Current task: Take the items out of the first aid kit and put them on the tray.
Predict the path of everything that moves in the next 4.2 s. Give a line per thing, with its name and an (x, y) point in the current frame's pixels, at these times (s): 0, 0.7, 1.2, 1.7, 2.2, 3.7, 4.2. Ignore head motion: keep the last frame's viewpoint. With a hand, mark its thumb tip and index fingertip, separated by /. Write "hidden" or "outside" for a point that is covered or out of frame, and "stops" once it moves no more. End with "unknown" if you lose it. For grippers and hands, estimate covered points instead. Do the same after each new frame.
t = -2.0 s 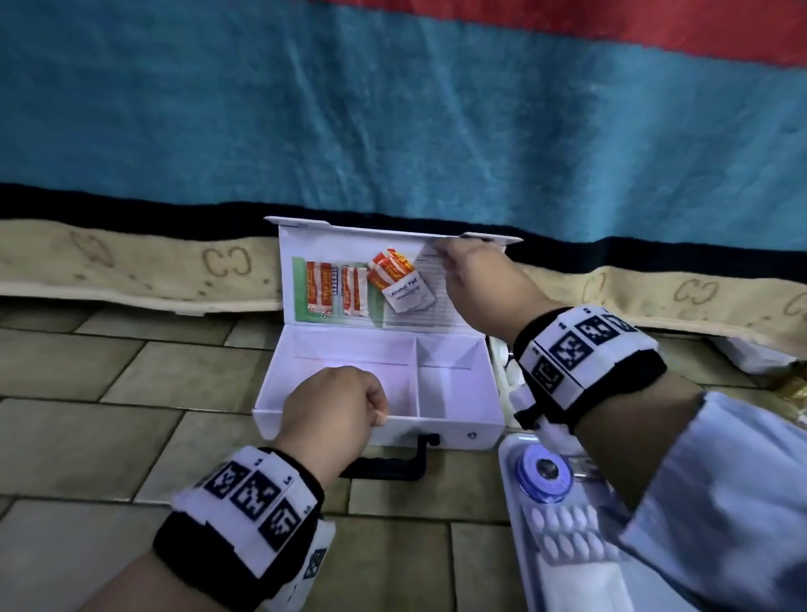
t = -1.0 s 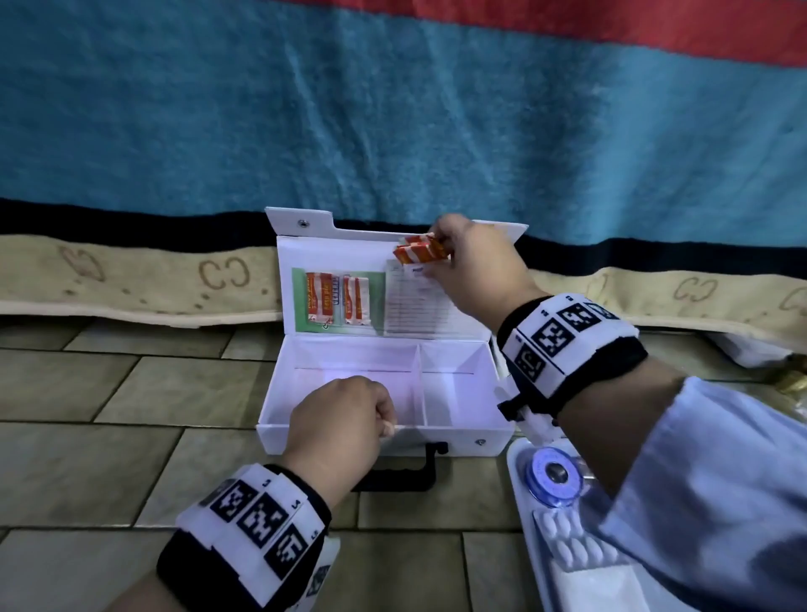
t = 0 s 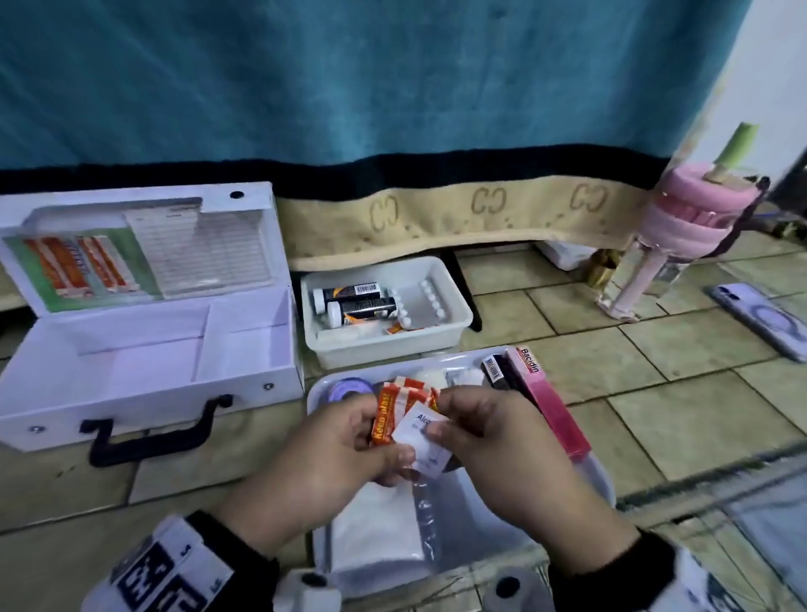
bunch of orange plasters: (397, 406) (350, 437) (397, 455) (403, 432) (421, 441) (508, 487) (508, 487)
white alcohol pad packet: (422, 439) (481, 473) (448, 479) stops
orange plaster strip: hidden hidden hidden (536, 495) (515, 495) hidden hidden
left hand: (406, 455)/(417, 428) (359, 454)/(367, 449) (396, 470)/(407, 449) (413, 442)/(418, 429) (425, 443)/(427, 438) (411, 431)/(401, 438) (87, 366)/(76, 362)
right hand: (424, 428)/(410, 441) (478, 459)/(480, 451) (445, 433)/(441, 422) (556, 468)/(559, 480) (531, 461)/(556, 467) (520, 430)/(534, 418) (155, 309)/(177, 277)

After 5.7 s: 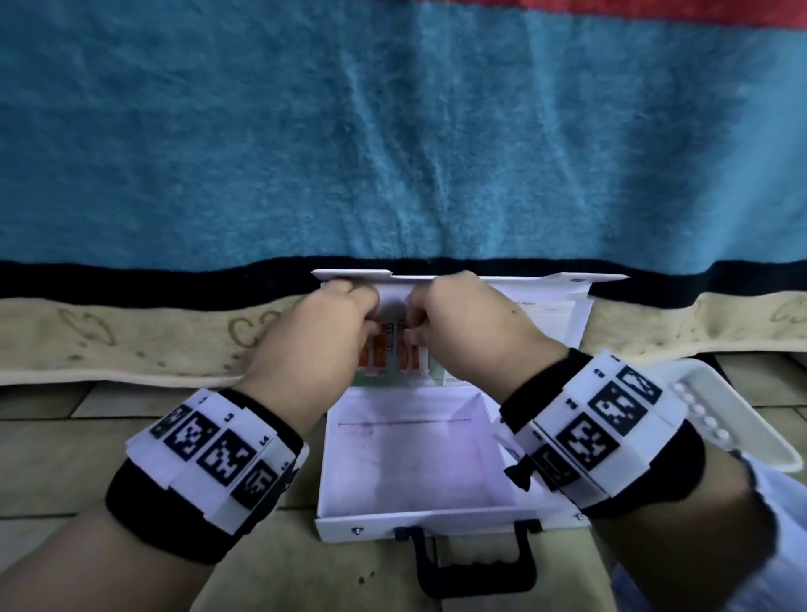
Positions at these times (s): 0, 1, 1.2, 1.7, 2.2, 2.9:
orange plaster strip: (373, 351) (632, 418) (735, 515) outside outside outside
orange plaster strip: (412, 351) (800, 417) outside outside hidden hidden
left hand: (371, 320)/(372, 321) (617, 409)/(663, 398) (728, 517)/(755, 516) outside outside outside
right hand: (418, 322)/(410, 322) outside outside outside outside outside

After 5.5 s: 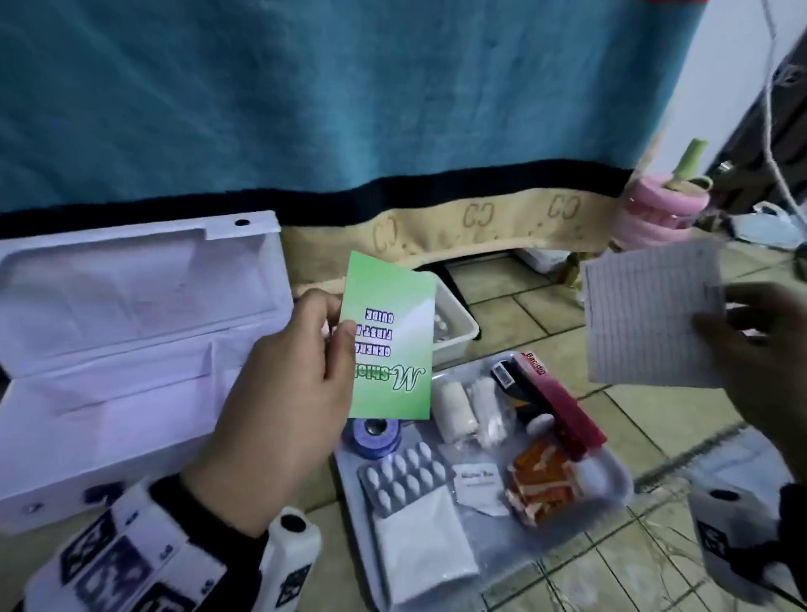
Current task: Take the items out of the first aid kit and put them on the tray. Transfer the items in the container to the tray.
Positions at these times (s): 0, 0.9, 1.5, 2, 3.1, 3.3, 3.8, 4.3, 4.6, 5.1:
green first aid guide: (388, 338) (498, 389) (578, 353) (610, 350) hidden hidden (562, 377) stops
white printed checklist sheet: (653, 315) (572, 374) (594, 378) (602, 406) stops
black and orange tablet tube: (365, 332) (365, 332) (365, 332) (365, 332) (365, 332) (378, 334) (483, 351) (489, 389) stops
black and orange tablet tube: (352, 317) (352, 317) (352, 317) (352, 317) (352, 317) (352, 317) (352, 317) (352, 317) (351, 317) (438, 305)
left hand: (361, 320)/(361, 323) (428, 386)/(431, 390) (489, 366)/(486, 353) (485, 371)/(478, 360) (305, 399)/(295, 412) stops
right hand: (699, 310)/(693, 290) (588, 361)/(587, 354) (583, 324)/(583, 331) (602, 340)/(603, 343) (392, 340)/(380, 349) (404, 343)/(395, 347) (490, 366)/(483, 352) (436, 343)/(450, 327) (381, 324)/(365, 307) (433, 323)/(444, 303)

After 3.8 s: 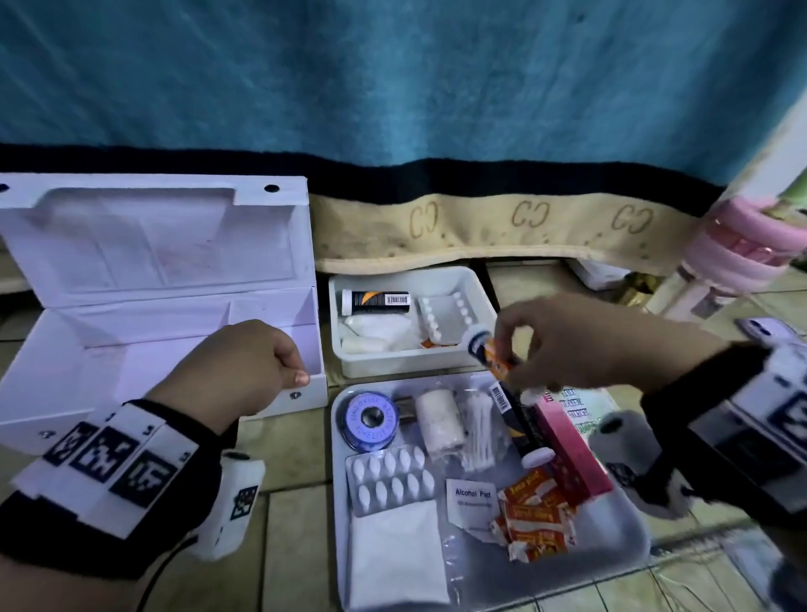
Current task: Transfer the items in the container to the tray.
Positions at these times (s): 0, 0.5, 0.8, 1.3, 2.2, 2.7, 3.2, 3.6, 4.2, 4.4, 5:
black and orange tablet tube: (501, 363) (502, 407) stops
black and orange tablet tube: (376, 302) (376, 302) (374, 301) (463, 305) (475, 414) stops
silver blister pack of round pills: (446, 317) (446, 317) (446, 317) (446, 317) (446, 317) (427, 265) (370, 480) (353, 507) (377, 475) stops
white gauze packet: (382, 327) (382, 327) (382, 327) (382, 327) (382, 327) (382, 327) (382, 327) (382, 327) (382, 327) (382, 327) (390, 309)
right hand: (506, 381)/(501, 364) (452, 344)/(472, 330) (402, 313)/(390, 292) (453, 322)/(470, 303) (451, 315)/(457, 302) (452, 267)/(457, 279) (434, 508)/(424, 497) (405, 537)/(410, 556) (410, 330)/(413, 319) (405, 310)/(392, 285) (407, 305)/(409, 301)

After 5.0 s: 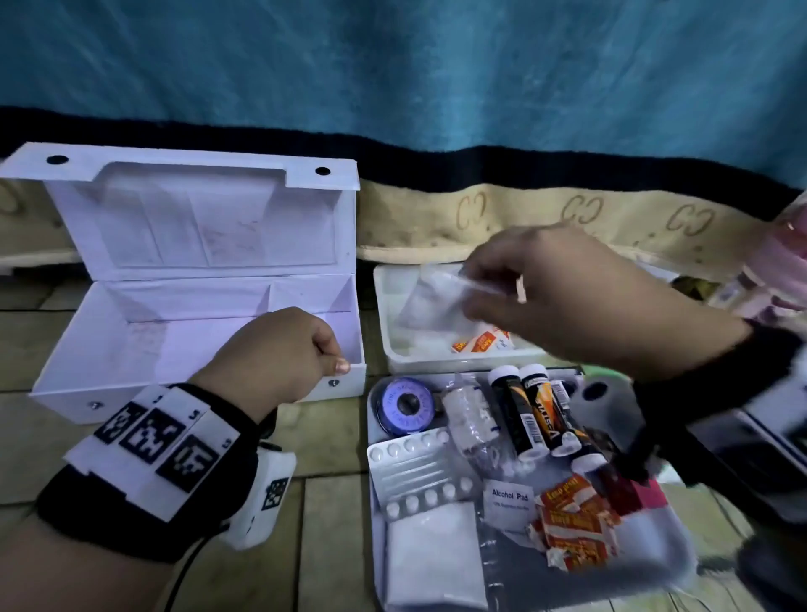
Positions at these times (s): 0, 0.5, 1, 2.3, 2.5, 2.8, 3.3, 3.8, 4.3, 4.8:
white gauze packet: (444, 303) (429, 558) (433, 542) stops
pair of orange plaster strips: (480, 342) (480, 342) (480, 342) (480, 342) (480, 342) (480, 342) (465, 321) (546, 310) (559, 524) (562, 525)
right hand: (463, 299)/(464, 296) (493, 596)/(477, 566) (478, 393)/(491, 404) (514, 394)/(511, 407) (508, 306)/(495, 304) (499, 335)/(444, 319) (478, 313)/(458, 320) (557, 295)/(548, 294) (561, 492)/(549, 484) (501, 324)/(485, 302)

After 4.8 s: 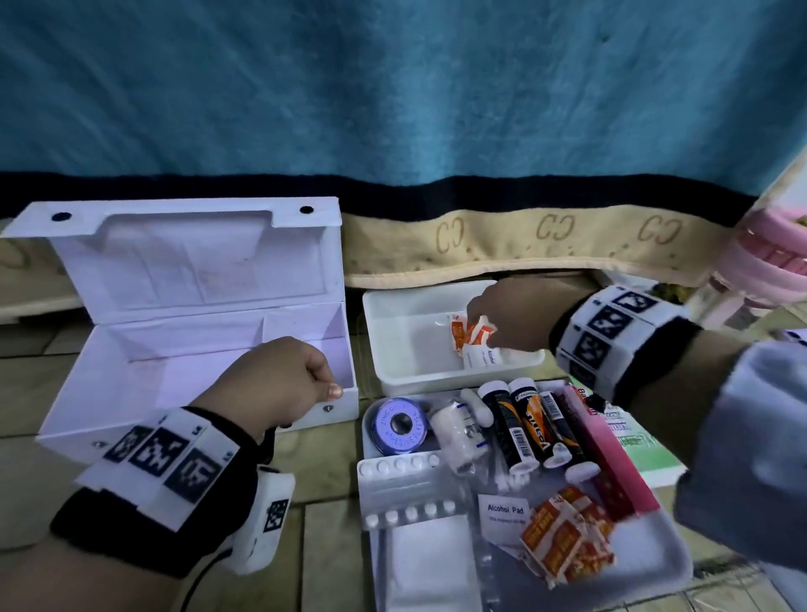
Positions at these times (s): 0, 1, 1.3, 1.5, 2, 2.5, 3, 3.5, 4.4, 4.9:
white alcohol pad packet: (482, 356) (542, 508) (505, 531) stops
orange plaster strip: hidden hidden hidden hidden (466, 339) (463, 339) (477, 323) (556, 527) hidden hidden
orange plaster strip: hidden hidden hidden hidden hidden hidden hidden (484, 336) (463, 341) (479, 317)
right hand: (486, 341)/(470, 320) (538, 499)/(547, 486) (507, 506)/(511, 513) (490, 469)/(511, 468) (487, 349)/(472, 354) (487, 341)/(474, 347) (479, 310)/(475, 316) (560, 497)/(543, 498) (476, 332)/(456, 325) (496, 294)/(467, 304)

